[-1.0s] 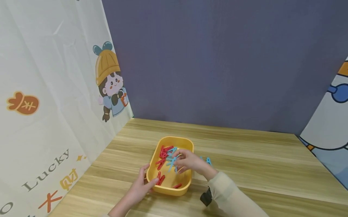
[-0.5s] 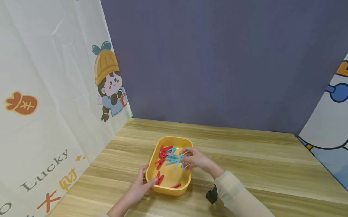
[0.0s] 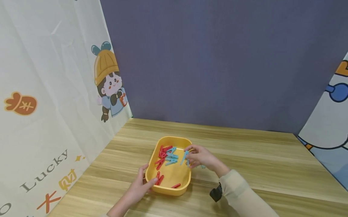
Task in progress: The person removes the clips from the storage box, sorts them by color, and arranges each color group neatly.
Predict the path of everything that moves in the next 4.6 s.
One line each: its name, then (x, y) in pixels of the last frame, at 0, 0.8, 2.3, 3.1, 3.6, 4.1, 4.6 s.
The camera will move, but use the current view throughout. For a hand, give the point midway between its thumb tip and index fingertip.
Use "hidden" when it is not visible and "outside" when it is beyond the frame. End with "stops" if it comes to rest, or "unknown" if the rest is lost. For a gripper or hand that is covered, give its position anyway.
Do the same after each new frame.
blue clothespin: (185, 157) (193, 154) (212, 155) (216, 159) (217, 161) stops
right hand: (186, 155) (194, 152) (213, 151) (218, 156) (218, 159) (218, 161) (218, 162)

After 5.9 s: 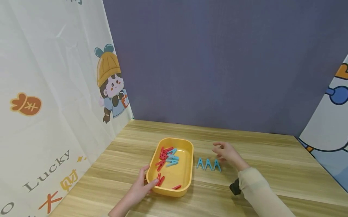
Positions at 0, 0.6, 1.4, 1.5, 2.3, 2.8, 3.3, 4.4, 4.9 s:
right hand: (214, 147) (206, 141) (186, 143) (184, 144) (174, 156) (172, 161) (170, 163) (166, 165) (168, 159)

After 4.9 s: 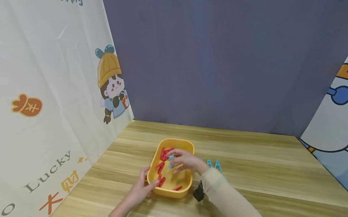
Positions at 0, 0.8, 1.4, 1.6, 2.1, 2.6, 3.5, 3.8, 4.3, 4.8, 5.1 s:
blue clothespin: (171, 161) (182, 155) (196, 149) (201, 148) (210, 148) (216, 149) (225, 154) (227, 156) (227, 161) (227, 165) (227, 165)
right hand: (169, 160) (180, 154) (195, 148) (201, 147) (209, 146) (216, 147) (226, 151) (228, 154) (228, 160) (229, 165) (229, 165)

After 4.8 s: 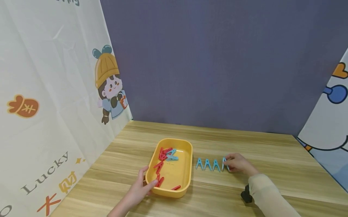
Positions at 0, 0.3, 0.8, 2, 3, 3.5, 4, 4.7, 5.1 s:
right hand: (227, 164) (227, 165) (227, 165) (211, 141) (189, 144) (179, 151) (174, 156) (171, 159) (169, 163)

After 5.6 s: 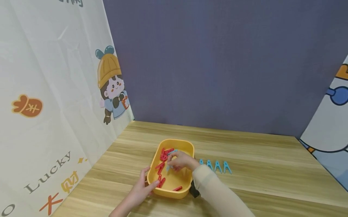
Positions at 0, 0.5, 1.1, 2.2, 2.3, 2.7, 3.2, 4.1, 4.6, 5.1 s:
blue clothespin: (169, 165) (171, 157) (182, 154) (218, 147) (220, 147) (227, 149) (232, 153) (236, 161) (237, 167) (236, 167)
right hand: (169, 165) (171, 157) (183, 154) (220, 145) (222, 145) (230, 147) (234, 151) (239, 160) (239, 166) (239, 166)

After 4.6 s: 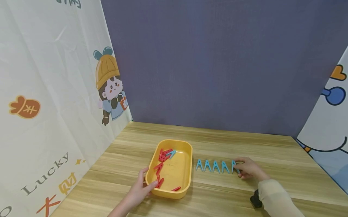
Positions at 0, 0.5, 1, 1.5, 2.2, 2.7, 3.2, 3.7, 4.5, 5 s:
blue clothespin: (172, 154) (172, 154) (172, 154) (172, 154) (172, 154) (172, 154) (170, 155) (171, 155) (173, 166) (168, 161)
right hand: (237, 165) (236, 166) (235, 160) (215, 144) (185, 145) (175, 151) (174, 155) (173, 158) (172, 166) (169, 161)

